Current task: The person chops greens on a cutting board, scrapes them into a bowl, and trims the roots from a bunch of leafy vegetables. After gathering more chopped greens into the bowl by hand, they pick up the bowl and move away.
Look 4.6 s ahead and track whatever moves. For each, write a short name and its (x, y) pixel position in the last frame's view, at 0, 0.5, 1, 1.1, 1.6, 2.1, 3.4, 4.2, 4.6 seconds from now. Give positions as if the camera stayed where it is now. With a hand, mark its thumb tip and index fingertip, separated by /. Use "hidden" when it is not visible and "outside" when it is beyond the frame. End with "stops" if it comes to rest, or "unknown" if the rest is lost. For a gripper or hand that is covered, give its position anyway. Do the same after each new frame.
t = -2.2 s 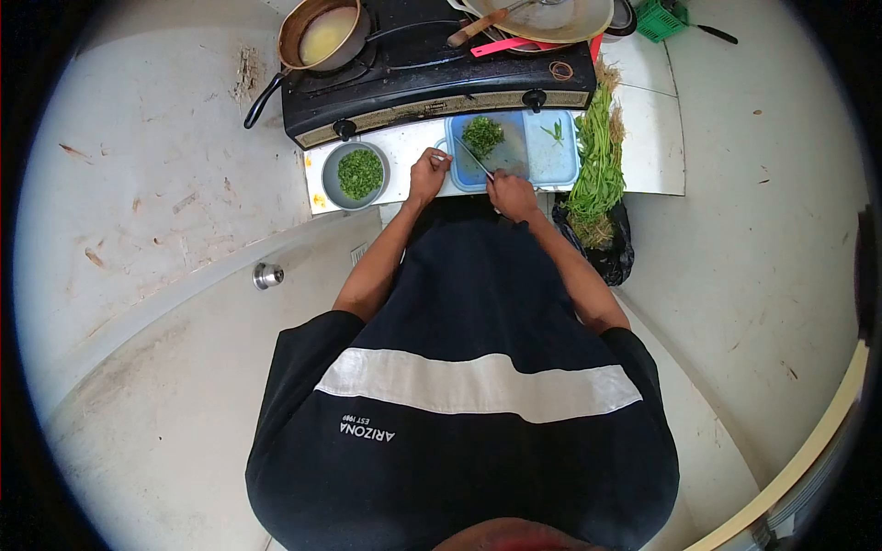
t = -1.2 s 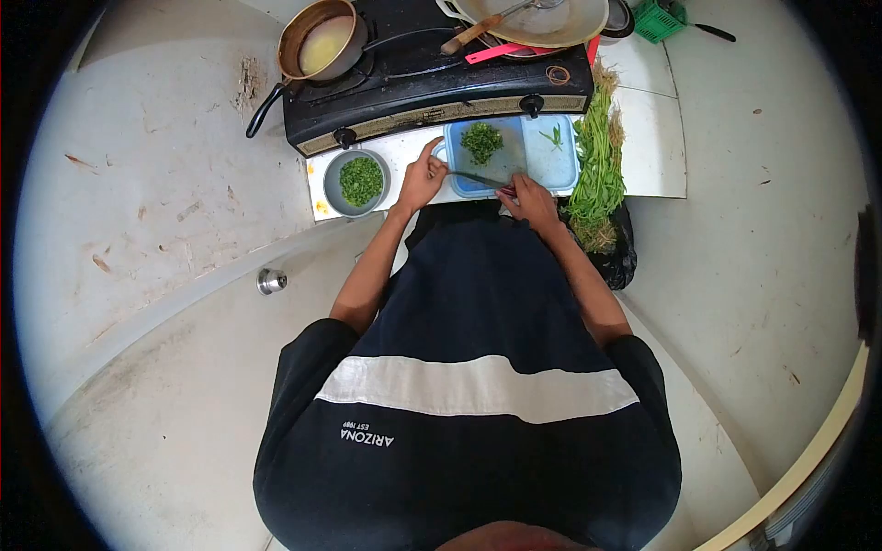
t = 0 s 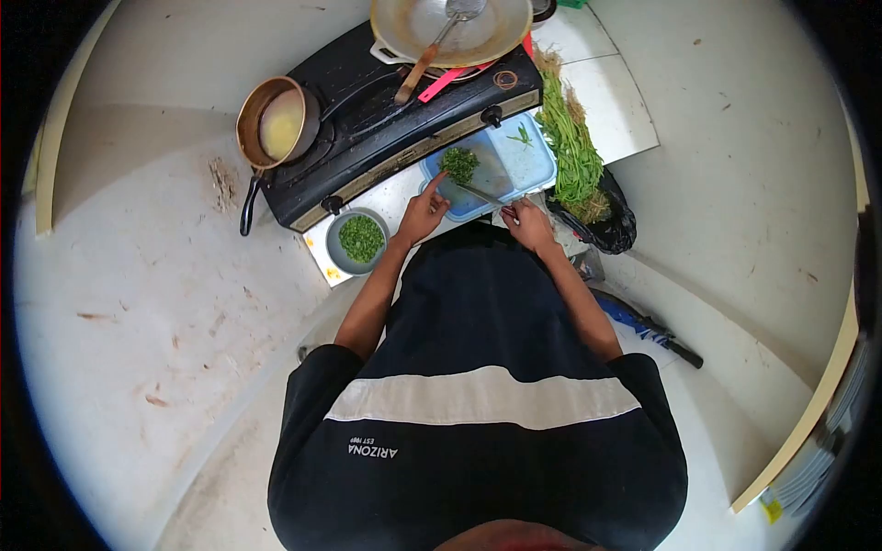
knife with red handle: (489, 198) (508, 209) (530, 223) (535, 225) (566, 229) (578, 202) (575, 114) (566, 122) (566, 142)
small green sprigs: (522, 136) (522, 136) (522, 136) (522, 136) (523, 136) (523, 135) (543, 153) (537, 157) (533, 176)
left hand: (448, 201)/(446, 168) (462, 187)/(469, 165) (513, 157)/(522, 149) (520, 152)/(530, 145) (529, 143)/(532, 142) (537, 137)/(539, 136) (553, 146)/(554, 142) (544, 144)/(545, 142) (541, 166)/(543, 168)
right hand: (505, 211)/(512, 206) (517, 229)/(524, 232) (531, 238)/(535, 244) (535, 240)/(539, 245) (564, 240)/(567, 246) (576, 208)/(580, 219) (564, 139)/(560, 139) (555, 144)/(553, 143) (553, 166)/(552, 164)

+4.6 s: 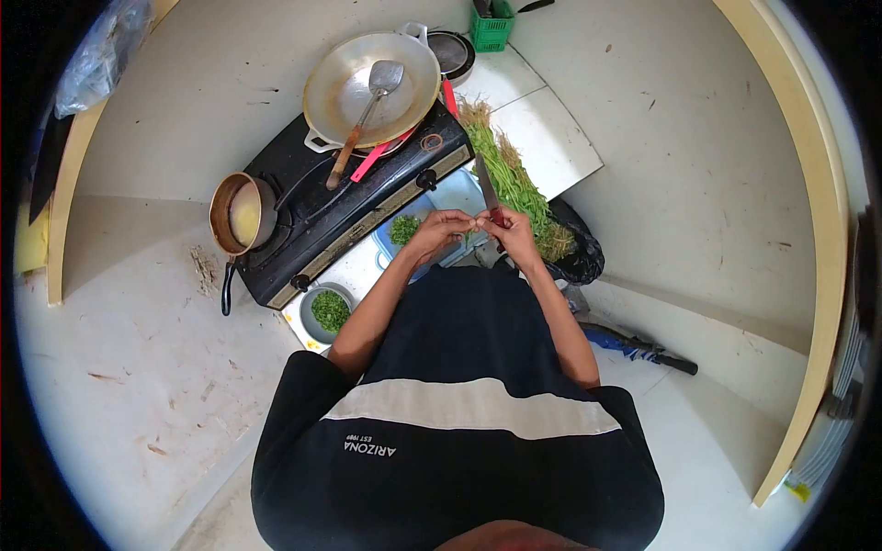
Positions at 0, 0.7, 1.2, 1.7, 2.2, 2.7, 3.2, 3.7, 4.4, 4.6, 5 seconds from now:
knife with red handle: (488, 191) (467, 219) (425, 259) (416, 269) stops
small green sprigs: (470, 230) (448, 258) (390, 267) hidden hidden hidden hidden hidden hidden hidden hidden
left hand: (470, 220)/(474, 221) (447, 250)/(450, 251) (397, 263)/(397, 260) stops
right hand: (479, 218)/(480, 215) (457, 246)/(457, 244) (431, 274)/(444, 275) (424, 283)/(438, 282) (422, 283)/(436, 281) (427, 284)/(442, 282) (419, 278)/(434, 275) (426, 280)/(439, 278) stops

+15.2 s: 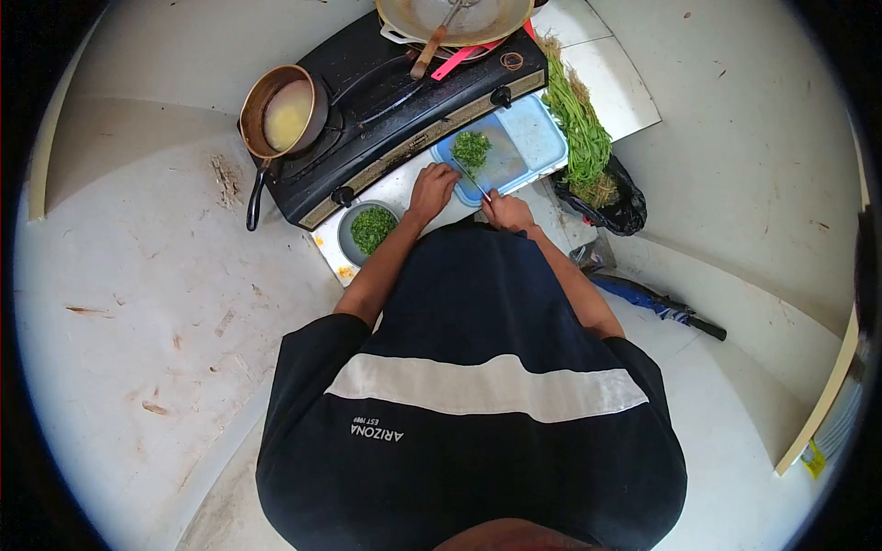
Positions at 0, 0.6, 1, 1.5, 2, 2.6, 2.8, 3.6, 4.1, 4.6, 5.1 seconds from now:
left hand: (455, 178)/(458, 173) (455, 179)/(455, 176) (459, 177)/(455, 176) (456, 180)/(456, 176) (457, 176)/(455, 174) (448, 176)/(456, 172) (451, 175)/(457, 171) (457, 175)/(439, 164) stops

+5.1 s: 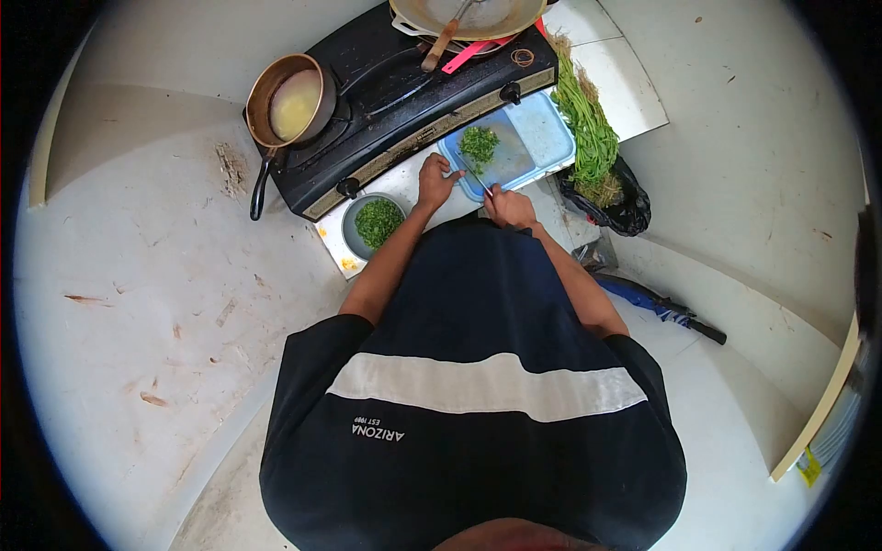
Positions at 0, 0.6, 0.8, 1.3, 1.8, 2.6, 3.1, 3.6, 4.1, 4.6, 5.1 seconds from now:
knife with red handle: (480, 180) (483, 178) (486, 176) (486, 181) (530, 166) (569, 128) (581, 154) (562, 183) (466, 222) (403, 297) (394, 259)
blue plastic cutting board: (509, 145) (509, 145) (509, 145) (509, 145) (509, 145) (513, 150) (523, 186) (494, 225) (432, 261) stops
pile of chopped greens: (478, 145) (478, 145) (478, 145) (478, 145) (478, 145) (481, 154) (492, 196) (457, 235) (396, 255) (396, 249) (378, 256)
left hand: (465, 171)/(447, 163) (449, 158)/(445, 148) (458, 162)/(460, 147) (465, 179)/(476, 151) (449, 176)/(443, 151) (455, 167)/(436, 165) (456, 215)/(457, 216) (413, 259)/(423, 250) (359, 261)/(373, 256) (353, 265)/(369, 262) (355, 270)/(371, 266)
right hand: (486, 195)/(498, 191) (488, 190)/(498, 186) (494, 190)/(504, 184) (495, 192)/(505, 182) (538, 184)/(544, 183) (574, 145)/(575, 137) (588, 173)/(594, 172) (568, 201)/(580, 200) (473, 229)/(472, 215) (420, 293)/(419, 279) (407, 256)/(406, 245)

